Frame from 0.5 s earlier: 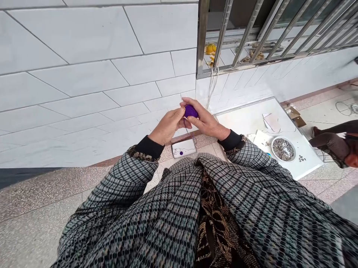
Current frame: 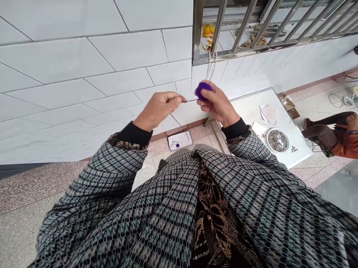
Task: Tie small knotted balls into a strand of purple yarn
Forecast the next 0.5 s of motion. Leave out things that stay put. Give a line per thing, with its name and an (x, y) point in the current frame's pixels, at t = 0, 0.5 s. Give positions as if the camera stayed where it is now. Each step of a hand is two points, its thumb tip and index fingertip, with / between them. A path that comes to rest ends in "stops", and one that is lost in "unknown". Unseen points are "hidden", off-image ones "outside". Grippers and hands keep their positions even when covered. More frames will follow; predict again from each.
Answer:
large purple yarn ball: (204, 92) (218, 93)
right hand: (194, 91)/(194, 84) (218, 84)/(212, 89)

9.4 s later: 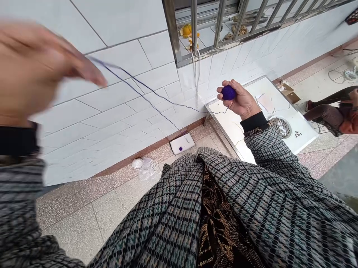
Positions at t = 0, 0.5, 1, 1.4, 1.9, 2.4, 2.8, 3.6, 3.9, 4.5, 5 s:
large purple yarn ball: (228, 93) (194, 107) (160, 103) (173, 110) (186, 107) (189, 125) (194, 135) (195, 142) (193, 156) (194, 164) (193, 151)
right hand: (223, 75)/(220, 85) (191, 78)/(182, 93) (182, 114)/(186, 117) (167, 109)/(169, 104) (181, 105)/(186, 105) (187, 126)/(187, 124) (193, 138)/(195, 136) (194, 145)/(196, 141) (192, 159)/(192, 153) (193, 164)/(191, 158) (193, 156)/(193, 151)

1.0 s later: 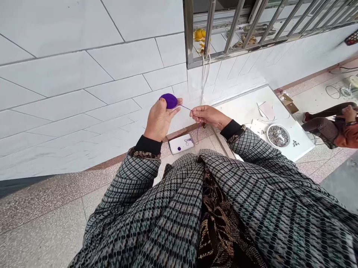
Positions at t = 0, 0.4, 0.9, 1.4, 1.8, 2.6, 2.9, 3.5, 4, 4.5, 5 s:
large purple yarn ball: (168, 101) (180, 109) (191, 108) (192, 126) (195, 136) (195, 143) (192, 157) (192, 166) (193, 152) (191, 154) (184, 145)
left hand: (160, 97)/(174, 101) (184, 113)/(182, 105) (188, 124)/(190, 127) (191, 134)/(190, 138) (194, 147)/(192, 150) (192, 153)/(190, 154) (189, 162)/(188, 162) (189, 164)/(187, 165) (192, 167)/(191, 168) (190, 160)/(190, 162) (179, 144)/(180, 145)
right hand: (187, 114)/(191, 118) (175, 108)/(176, 104) (187, 105)/(192, 106) (190, 126)/(190, 124) (194, 139)/(195, 137) (193, 146)/(196, 142) (191, 160)/(191, 154) (191, 165)/(190, 159) (192, 157)/(192, 153) (190, 155)/(190, 153) (184, 145)/(182, 142)

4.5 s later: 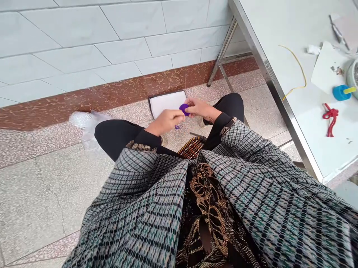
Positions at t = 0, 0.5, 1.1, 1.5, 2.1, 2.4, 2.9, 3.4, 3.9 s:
large purple yarn ball: (185, 109) (171, 86) (177, 77) (175, 86) (169, 68) (166, 73) (170, 88) (168, 66) (169, 88)
left hand: (183, 118)/(182, 123) (160, 78)/(162, 83) (164, 88)/(163, 92) (166, 92)/(165, 96) (173, 95)/(172, 101) (156, 83)/(157, 88) (161, 88)/(165, 92) (164, 87)/(167, 90) (164, 84)/(164, 87)
right hand: (183, 112)/(184, 106) (171, 86)/(167, 76) (171, 73)/(171, 69) (172, 83)/(170, 76) (167, 68)/(171, 64) (161, 73)/(161, 69) (168, 91)/(167, 83) (169, 65)/(166, 64) (165, 87)/(166, 89)

